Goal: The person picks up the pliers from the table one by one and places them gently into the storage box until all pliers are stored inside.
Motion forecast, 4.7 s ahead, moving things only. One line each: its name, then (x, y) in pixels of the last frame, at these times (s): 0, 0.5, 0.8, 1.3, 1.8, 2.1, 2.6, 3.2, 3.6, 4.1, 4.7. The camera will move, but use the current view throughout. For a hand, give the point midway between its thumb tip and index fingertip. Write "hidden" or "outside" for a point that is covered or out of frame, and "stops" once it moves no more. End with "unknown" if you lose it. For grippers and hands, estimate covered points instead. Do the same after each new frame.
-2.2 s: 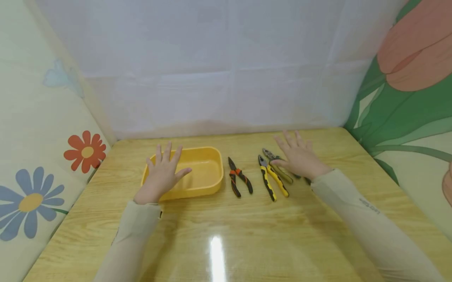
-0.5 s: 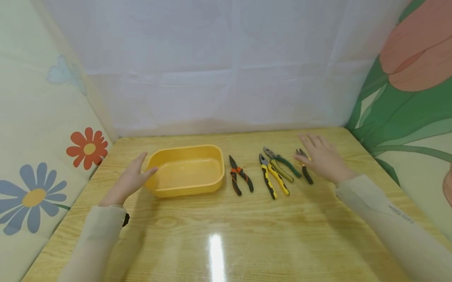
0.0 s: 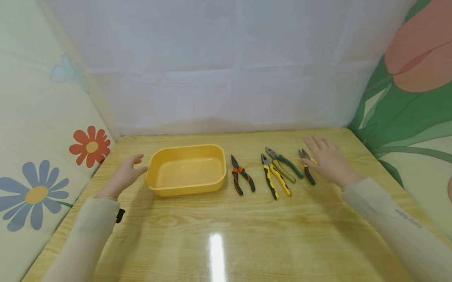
left hand: (147, 162) (145, 164) (145, 164) (146, 164) (147, 165) (149, 165) (153, 166) stops
right hand: (307, 148) (307, 152) (308, 153) (310, 156) (317, 156) (317, 157) (319, 156) (319, 158) (317, 160) (317, 162) (315, 164)

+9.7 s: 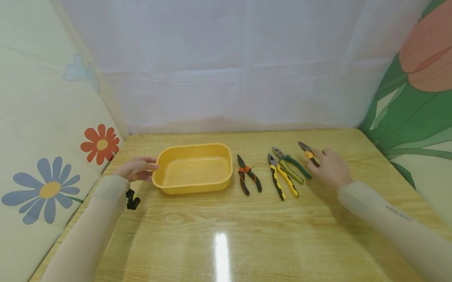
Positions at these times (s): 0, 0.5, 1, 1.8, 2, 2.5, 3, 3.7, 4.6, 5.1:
orange and black combination pliers: (311, 157) (305, 154) (294, 152) (279, 152) (275, 151) (265, 152) (256, 153) (248, 153) (234, 155) (227, 157)
right hand: (315, 156) (310, 155) (299, 153) (283, 152) (280, 152) (270, 152) (260, 153) (251, 152) (236, 155) (229, 158)

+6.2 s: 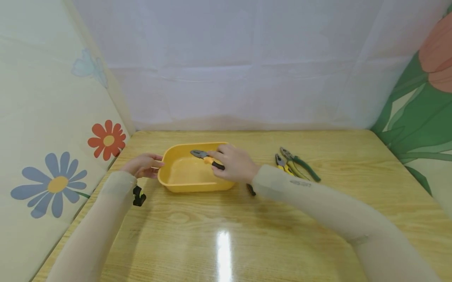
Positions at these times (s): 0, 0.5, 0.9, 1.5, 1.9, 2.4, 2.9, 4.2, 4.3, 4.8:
orange and black combination pliers: (210, 161) (202, 163) (198, 165) (194, 170) (193, 171) (193, 175) (193, 179) (198, 177) stops
right hand: (212, 162) (204, 163) (200, 166) (195, 171) (194, 173) (195, 178) (194, 182) (210, 172) (212, 171) (223, 168)

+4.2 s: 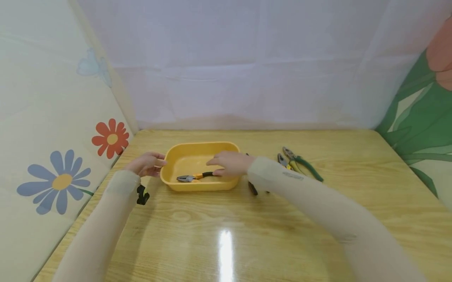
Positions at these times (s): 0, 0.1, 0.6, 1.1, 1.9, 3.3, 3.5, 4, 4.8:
right hand: (212, 171) (213, 170) (225, 168) (235, 166) (243, 166) (261, 165) (263, 166) (272, 166) (284, 167)

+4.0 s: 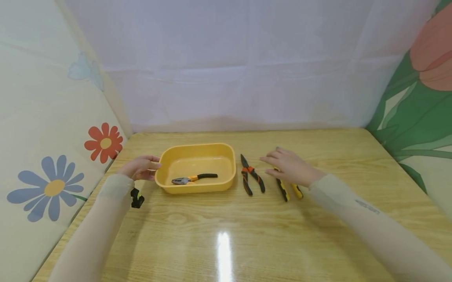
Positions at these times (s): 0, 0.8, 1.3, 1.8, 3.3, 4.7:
green-handled pliers: (279, 150) (279, 150) (279, 150) (279, 150) (290, 159) (295, 156)
right hand: (266, 166) (278, 167) (286, 168) (293, 168) (298, 169) (299, 164)

